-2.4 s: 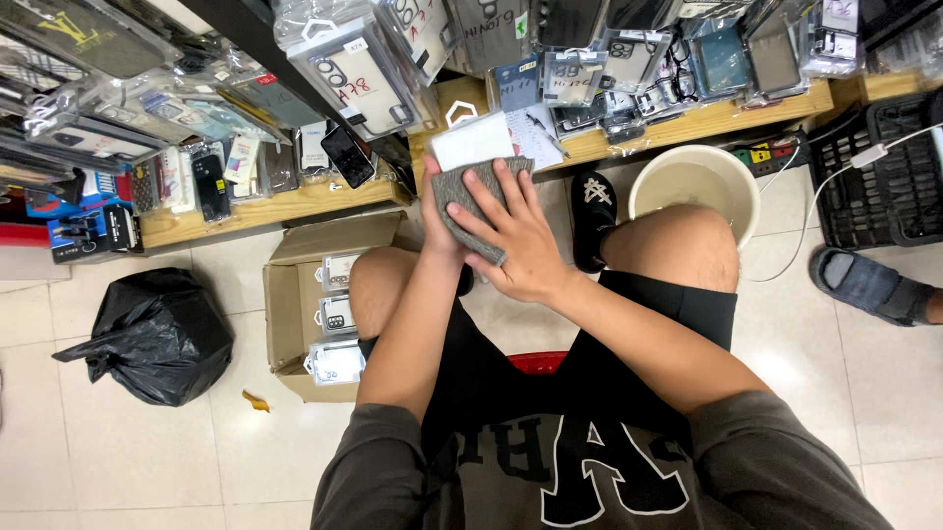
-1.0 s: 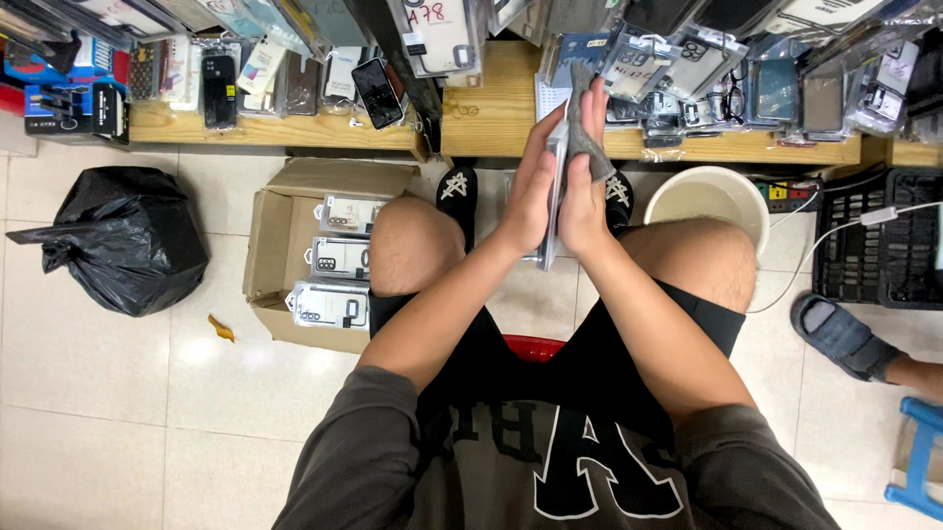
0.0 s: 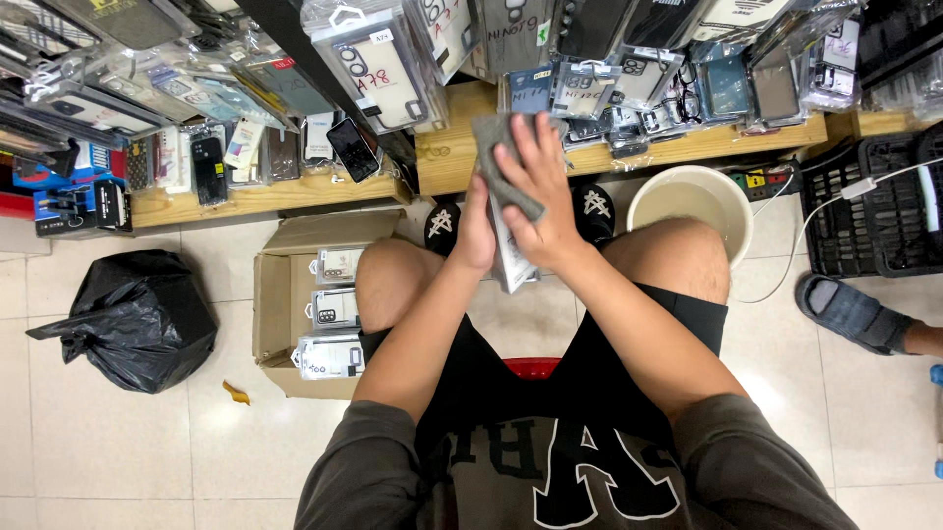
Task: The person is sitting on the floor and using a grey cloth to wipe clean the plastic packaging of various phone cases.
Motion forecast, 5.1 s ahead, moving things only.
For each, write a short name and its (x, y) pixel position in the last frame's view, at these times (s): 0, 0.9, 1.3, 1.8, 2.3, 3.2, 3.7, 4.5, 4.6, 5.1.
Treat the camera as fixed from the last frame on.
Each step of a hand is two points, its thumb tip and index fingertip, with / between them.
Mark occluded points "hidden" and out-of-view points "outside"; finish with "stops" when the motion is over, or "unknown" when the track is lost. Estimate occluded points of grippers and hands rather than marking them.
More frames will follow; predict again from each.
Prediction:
grey cleaning cloth: (505, 162) (461, 238) (474, 227) (502, 192) (495, 173) (527, 185) (519, 184) (521, 186) (523, 190) (521, 199)
packaged blue-trimmed phone case marked A54 in red: (507, 221) (412, 171) (439, 178) (434, 176) (481, 203) (471, 191) (488, 187) (502, 193) (503, 193) (504, 177)
left hand: (479, 176)/(502, 143) (348, 134)/(387, 107) (369, 159)/(393, 141) (370, 158)/(409, 131) (460, 162)/(476, 120) (449, 173)/(453, 123) (456, 197)/(467, 132) (510, 190)/(490, 124) (511, 196)/(483, 125) (529, 228)/(485, 126)
right hand: (510, 215)/(495, 146) (464, 296)/(432, 260) (463, 286)/(440, 222) (496, 228)/(493, 173) (516, 218)/(488, 151) (540, 179)/(536, 164) (503, 155)/(498, 157) (522, 222)/(512, 151) (531, 225)/(511, 159) (517, 174)/(499, 202)

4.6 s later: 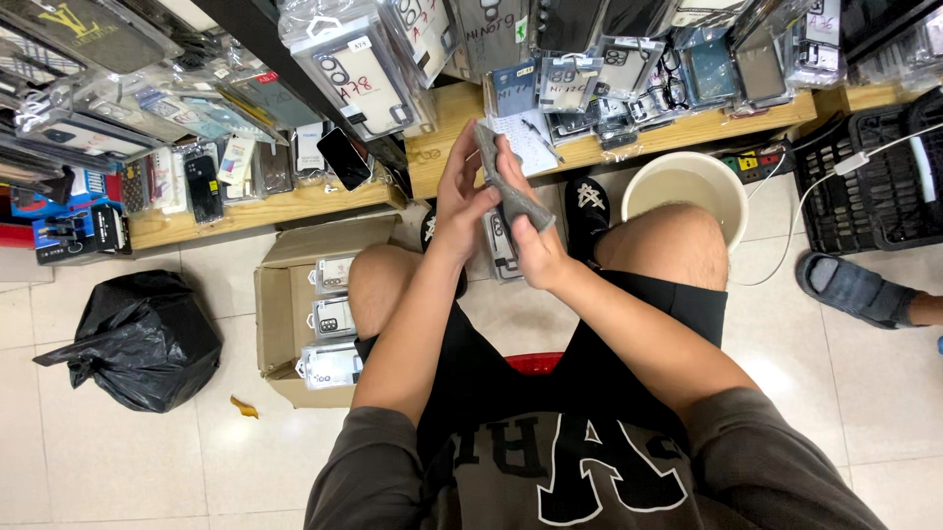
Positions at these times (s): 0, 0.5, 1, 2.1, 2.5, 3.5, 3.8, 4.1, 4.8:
grey cleaning cloth: (511, 184) (512, 194) (486, 158) (469, 220) (524, 180) (526, 158) (521, 151) (497, 203) (505, 209)
packaged blue-trimmed phone case marked A54 in red: (492, 188) (493, 173) (493, 219) (432, 171) (475, 184) (502, 177) (511, 183) (469, 189) (425, 155)
left hand: (501, 191)/(470, 122) (521, 222)/(471, 123) (453, 156)/(482, 137) (372, 159)/(400, 124) (436, 169)/(436, 110) (530, 230)/(484, 130) (536, 240)/(493, 135) (477, 203)/(441, 126) (416, 152)/(356, 128)
right hand: (521, 218)/(498, 154) (506, 169)/(491, 199) (491, 208)/(461, 147) (470, 258)/(444, 211) (539, 167)/(519, 160) (539, 156)/(507, 175) (530, 164)/(503, 191) (484, 186)/(478, 219) (534, 167)/(506, 175)

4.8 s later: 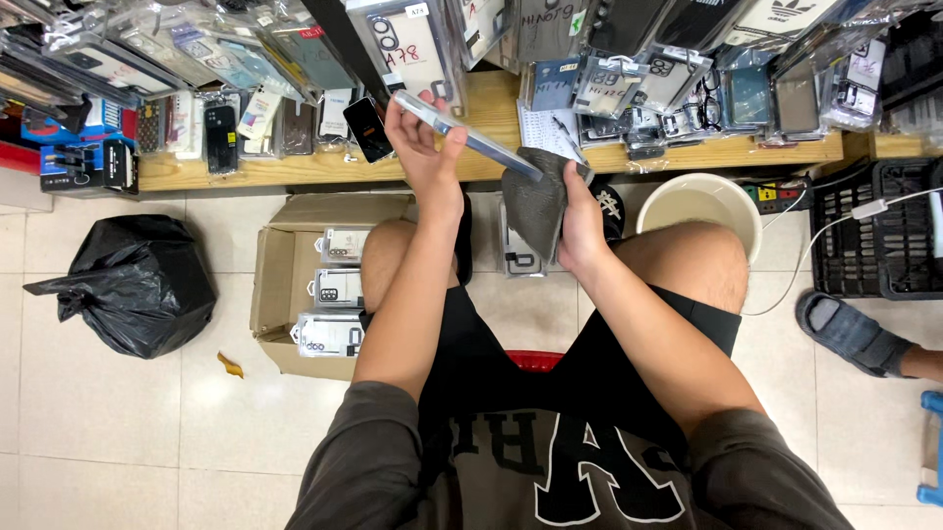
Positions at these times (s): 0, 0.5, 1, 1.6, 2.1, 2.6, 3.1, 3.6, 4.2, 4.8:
grey cleaning cloth: (535, 203) (535, 204) (548, 209) (604, 152) (602, 149) (624, 162) (589, 246) (560, 250) (511, 324) (616, 292)
packaged blue-trimmed phone case marked A54 in red: (467, 135) (480, 144) (504, 146) (540, 187) (544, 183) (557, 200) (532, 296) (516, 306) (497, 270) (438, 228)
left hand: (461, 131)/(401, 98) (479, 132)/(410, 110) (461, 133)/(476, 102) (487, 130)/(478, 108) (511, 186)/(501, 139) (505, 213)/(505, 147) (488, 247)/(529, 251) (474, 249)/(525, 237) (432, 241)/(514, 217) (406, 182)/(433, 173)
right hand: (571, 165)/(540, 169) (564, 158)/(536, 168) (556, 173)/(553, 171) (567, 142)/(572, 131) (569, 136)/(567, 138) (589, 145)/(585, 148) (555, 237)/(553, 222) (559, 280)/(555, 223) (481, 396)/(458, 338) (671, 259)/(639, 256)

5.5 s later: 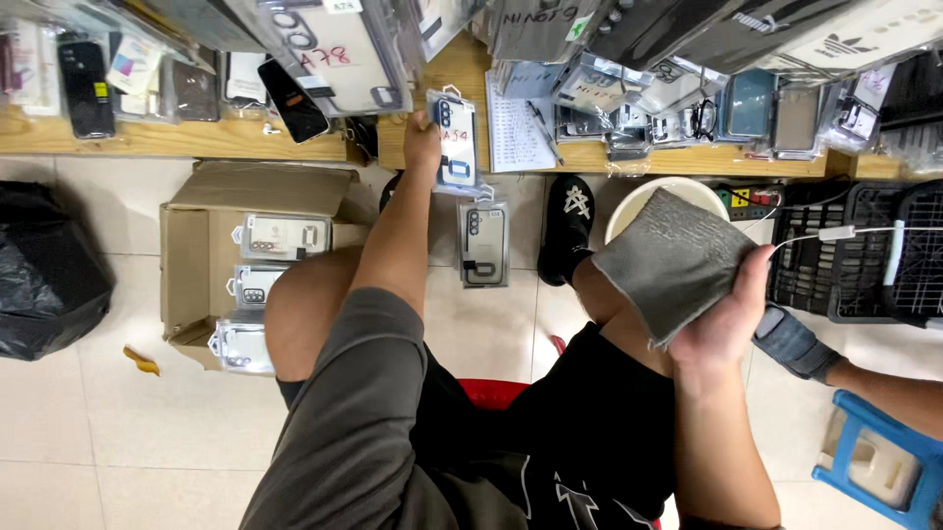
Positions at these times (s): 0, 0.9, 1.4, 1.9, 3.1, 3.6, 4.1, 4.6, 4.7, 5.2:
grey cleaning cloth: (672, 262) (659, 263) (662, 247) (632, 284) (570, 350) (605, 494) (494, 480) (518, 476) (543, 461) (561, 525)
packaged blue-trimmed phone case marked A54 in red: (454, 143) (457, 124) stops
packaged black-trimmed phone case: (482, 243) (482, 243) (488, 232) (558, 256) (500, 370) (497, 372) (492, 399) (430, 355) (446, 373) (516, 492)
left hand: (436, 121)/(431, 112) (499, 199)/(467, 178) (516, 270)/(472, 226) (591, 347)/(492, 243) (460, 391)/(516, 363) (452, 372)/(509, 343) (434, 392)/(500, 367) (397, 385)/(444, 311) (424, 422)/(438, 315) outside/(503, 438)
right hand: (772, 238)/(703, 209) (756, 226)/(686, 203) (754, 217)/(688, 193) (612, 283)/(632, 243) (559, 330)/(544, 325) outside/(605, 461) outside/(435, 466) (527, 469)/(516, 392) (585, 462)/(557, 378) outside/(542, 432)

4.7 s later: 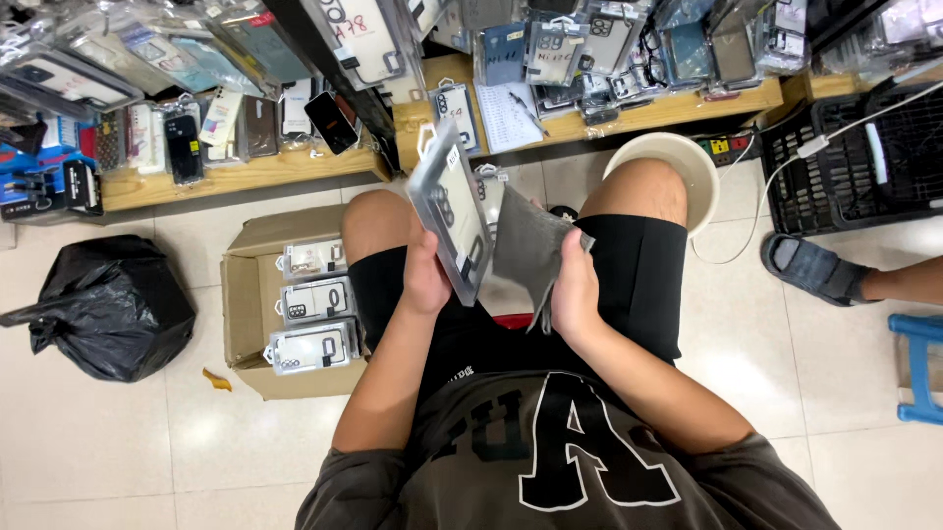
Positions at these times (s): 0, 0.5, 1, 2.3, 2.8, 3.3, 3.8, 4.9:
grey cleaning cloth: (532, 253) (526, 212) (500, 234) (532, 257) (538, 253) (556, 244) (539, 243) (531, 237)
packaged black-trimmed phone case: (451, 211) (504, 238) (479, 234) (479, 212) (485, 213) (483, 224) (502, 269) (477, 230)
left hand: (436, 231)/(439, 172) (529, 308)/(491, 215) (473, 272)/(468, 197) (515, 248)/(439, 161) (512, 247)/(459, 162) (507, 268)/(461, 174) (526, 312)/(503, 213) (508, 268)/(461, 178)
right hand: (548, 205)/(536, 205) (549, 233)/(503, 161) (503, 272)/(486, 193) (548, 261)/(503, 201) (548, 254)/(508, 200) (625, 232)/(597, 225) (588, 257)/(510, 214) (550, 251)/(500, 207)

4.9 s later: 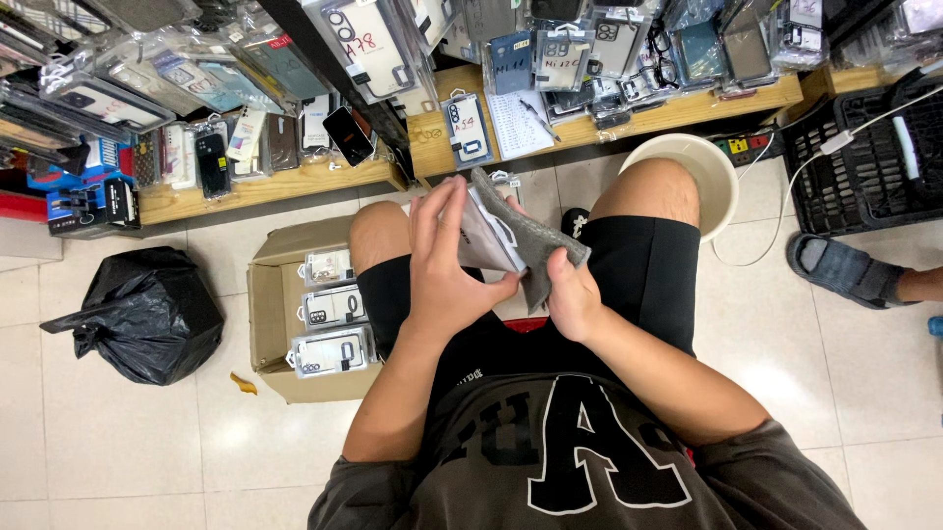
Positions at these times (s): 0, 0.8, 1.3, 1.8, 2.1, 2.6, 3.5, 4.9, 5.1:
grey cleaning cloth: (533, 238) (525, 244) (509, 260) (533, 266) (523, 201) (508, 225) (558, 238) (496, 304) (504, 296)
packaged black-trimmed phone case: (480, 233) (474, 235) (422, 223) (430, 229) (442, 248) (438, 255) (499, 244) (463, 222) (451, 222)
left hand: (513, 269)/(462, 182) (509, 263)/(450, 190) (491, 216)/(432, 181) (488, 229)/(435, 174) (514, 248)/(474, 180) (515, 245)/(484, 190) (535, 303)/(484, 205) (396, 185)/(454, 152) (383, 177)/(439, 146)
right hand: (551, 252)/(503, 209) (538, 240)/(520, 218) (497, 273)/(493, 226) (534, 235)/(511, 260) (505, 249)/(491, 197) (503, 270)/(490, 213) (590, 228)/(573, 218) (473, 368)/(442, 329) (533, 321)/(489, 279)

